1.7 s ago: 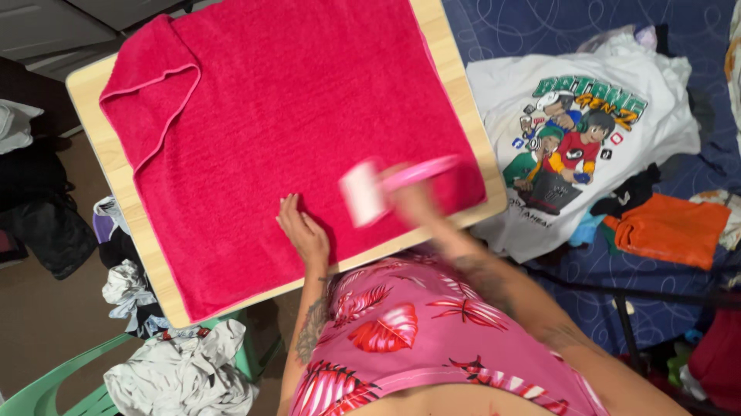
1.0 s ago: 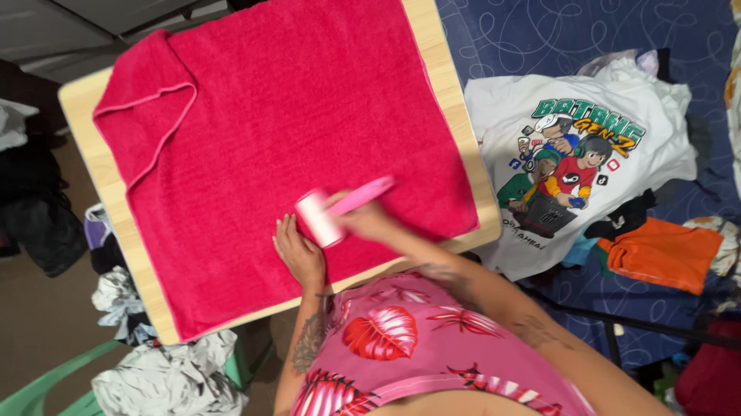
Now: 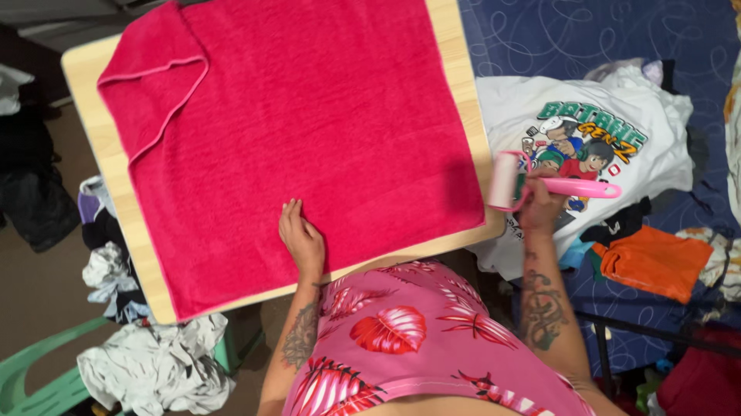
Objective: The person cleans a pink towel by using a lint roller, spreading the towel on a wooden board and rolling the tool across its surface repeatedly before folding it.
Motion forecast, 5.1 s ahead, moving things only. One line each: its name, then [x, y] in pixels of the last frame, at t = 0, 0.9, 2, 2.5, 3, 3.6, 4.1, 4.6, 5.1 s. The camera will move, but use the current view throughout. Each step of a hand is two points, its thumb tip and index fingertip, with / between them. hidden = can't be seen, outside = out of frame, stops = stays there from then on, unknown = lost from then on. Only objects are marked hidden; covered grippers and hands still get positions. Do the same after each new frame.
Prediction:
pink lint roller: [538, 185] [326, 219] [463, 235] [296, 241] [270, 265] [265, 215] [225, 277] [212, 240] [270, 174]
left hand: [302, 219]/[297, 202] [197, 231]/[207, 207] [220, 254]/[210, 231] [245, 271]/[229, 251] [232, 283]/[207, 273] [239, 299]/[231, 307] [233, 309]/[230, 314] [228, 311]/[224, 315] [212, 311]/[203, 314]
right hand: [508, 181]/[509, 176] [331, 216]/[332, 217] [456, 229]/[461, 227] [294, 246]/[290, 243] [272, 266]/[268, 264] [257, 230]/[254, 229] [221, 293]/[218, 288] [214, 241]/[214, 241] [268, 180]/[266, 180]

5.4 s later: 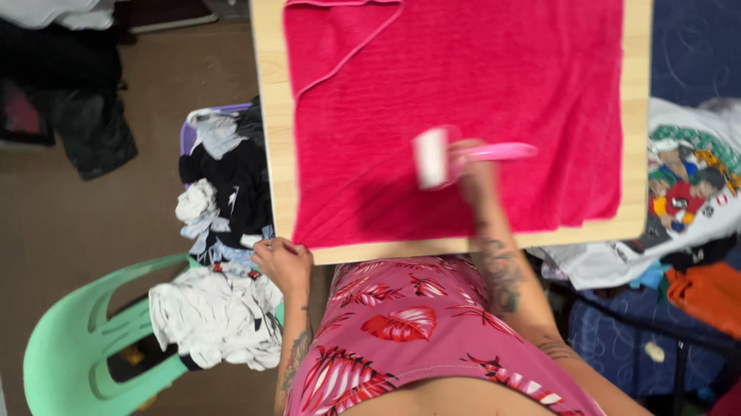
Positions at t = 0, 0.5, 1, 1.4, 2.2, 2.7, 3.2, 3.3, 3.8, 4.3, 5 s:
pink towel: [457, 87] [456, 91] [464, 106] [466, 142] [466, 114] [471, 120] stops
pink lint roller: [463, 155] [584, 226] [589, 199] [614, 260] [635, 204] [558, 215] [719, 222] [585, 183] [701, 170] [562, 144] [629, 153]
left hand: [295, 249]/[291, 247] [329, 211]/[322, 207] [322, 230]/[319, 225] [329, 262]/[323, 265] [483, 220]/[471, 189] [460, 195]/[461, 176] [453, 192]/[455, 171] [451, 183]/[453, 166] [454, 181]/[456, 160] [449, 168]/[440, 149] [457, 166]/[452, 144]
right hand: [468, 163]/[459, 159] [623, 229]/[596, 206] [626, 186]/[589, 179] [649, 244]/[613, 240] [610, 212]/[621, 215] [558, 215]/[550, 209] [678, 202]/[681, 200] [562, 189]/[561, 183] [680, 159]/[679, 156] [555, 144]/[554, 155] [623, 150]/[621, 149]

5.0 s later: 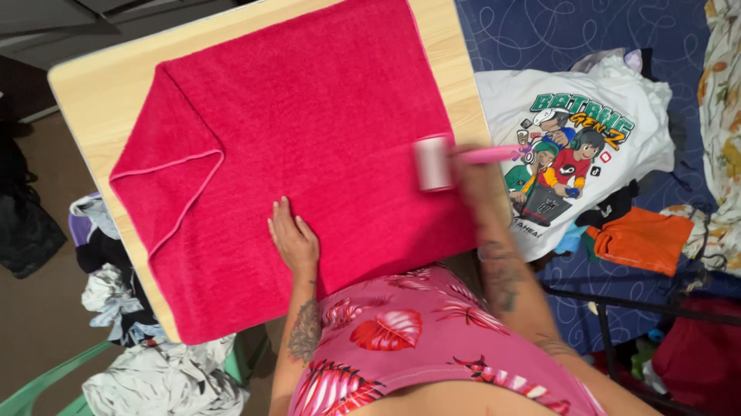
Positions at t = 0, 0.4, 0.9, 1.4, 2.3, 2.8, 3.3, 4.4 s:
pink towel: [299, 171] [299, 171] [299, 171] [299, 171] [299, 171] [299, 171] [299, 171] [322, 150]
pink lint roller: [461, 159] [414, 206] [304, 255] [308, 260] [246, 291] [234, 257] [237, 240] [211, 195]
left hand: [298, 218]/[284, 199] [294, 242]/[286, 223] [233, 277]/[228, 260] [161, 223]/[146, 203] [190, 264]/[189, 243] [192, 272]/[182, 245] [195, 274]/[185, 247] [233, 322]/[226, 313]
right hand: [455, 158]/[453, 157] [409, 211]/[409, 205] [298, 257]/[297, 256] [301, 259]/[299, 255] [248, 296]/[244, 287] [241, 252]/[238, 250] [240, 229]/[242, 233] [213, 216]/[207, 216]

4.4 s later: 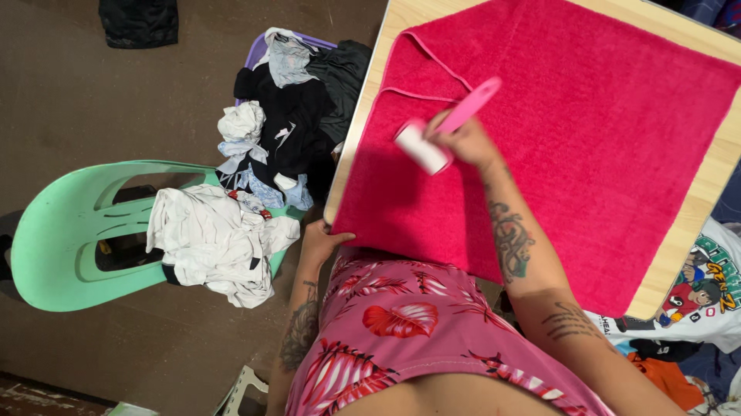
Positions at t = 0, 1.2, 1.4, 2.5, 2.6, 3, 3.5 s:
pink towel: [533, 150] [539, 165] [541, 156] [521, 174] [521, 174] [514, 176] [514, 165]
pink lint roller: [443, 128] [435, 113] [471, 180] [486, 236] [481, 248] stops
left hand: [351, 236]/[346, 223] [345, 241]/[341, 236] [362, 208]/[353, 199] [412, 178]/[424, 153] [410, 167]/[418, 138] [397, 133]/[382, 96] [354, 177]/[339, 174]
right hand: [428, 146]/[423, 142] [425, 126]/[424, 123] [495, 166]/[483, 172] [511, 227]/[498, 232] [506, 239]/[494, 244] [502, 243]/[490, 246] [504, 236]/[493, 241]

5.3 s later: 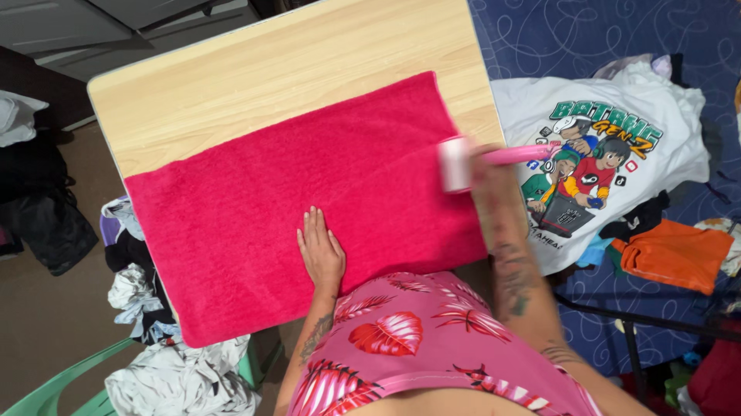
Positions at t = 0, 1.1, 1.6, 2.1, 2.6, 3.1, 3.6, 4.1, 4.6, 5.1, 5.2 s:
pink towel: [307, 214] [307, 214] [307, 214] [307, 214] [307, 214] [307, 214] [307, 214] [318, 208] [320, 193] [316, 210] [322, 212]
pink lint roller: [484, 159] [350, 239] [300, 262] [256, 278] [251, 269] [252, 268] [249, 288] [223, 272] [201, 278] [279, 210] [320, 233]
left hand: [329, 233]/[318, 211] [286, 247]/[283, 228] [221, 284]/[209, 266] [212, 282]/[206, 265] [215, 287]/[211, 272] [216, 288]/[211, 273] [202, 306]/[187, 295] [244, 306]/[187, 307] [249, 307]/[188, 315] [229, 305]/[182, 307] [215, 300]/[187, 304]
right hand: [474, 158]/[469, 160] [344, 242]/[342, 237] [292, 262]/[289, 262] [258, 277]/[258, 273] [256, 262]/[255, 262] [256, 263]/[253, 260] [248, 284]/[247, 285] [228, 274]/[222, 272] [200, 277]/[197, 276] [278, 202]/[282, 202] [322, 222]/[323, 222]

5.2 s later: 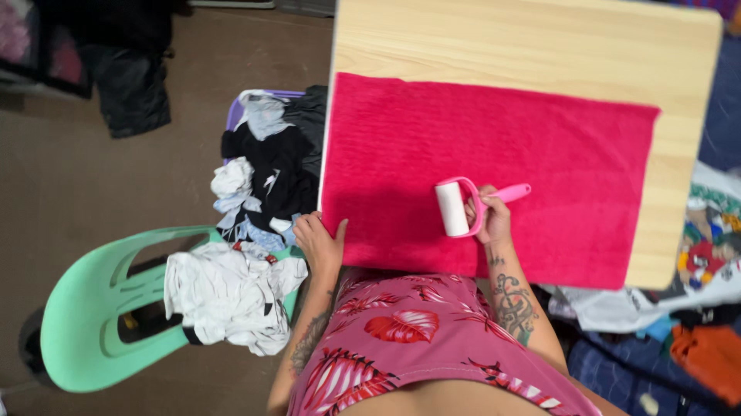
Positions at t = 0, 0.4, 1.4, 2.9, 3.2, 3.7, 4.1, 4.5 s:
pink lint roller: [477, 203] [486, 242] [537, 197] [656, 173] [656, 198] [598, 208] [554, 226] [487, 220]
left hand: [347, 222]/[320, 215] [340, 239]/[328, 232] [502, 178]/[506, 158] [519, 171]/[528, 140] [518, 173]/[527, 143] [496, 169]/[502, 144] [396, 190]/[387, 166] [393, 199]/[384, 175]
right hand: [485, 194]/[483, 195] [496, 238]/[493, 238] [551, 196]/[547, 192] [653, 175]/[650, 171] [655, 199]/[650, 193] [606, 206]/[606, 201] [564, 224]/[563, 218] [498, 221]/[484, 216]

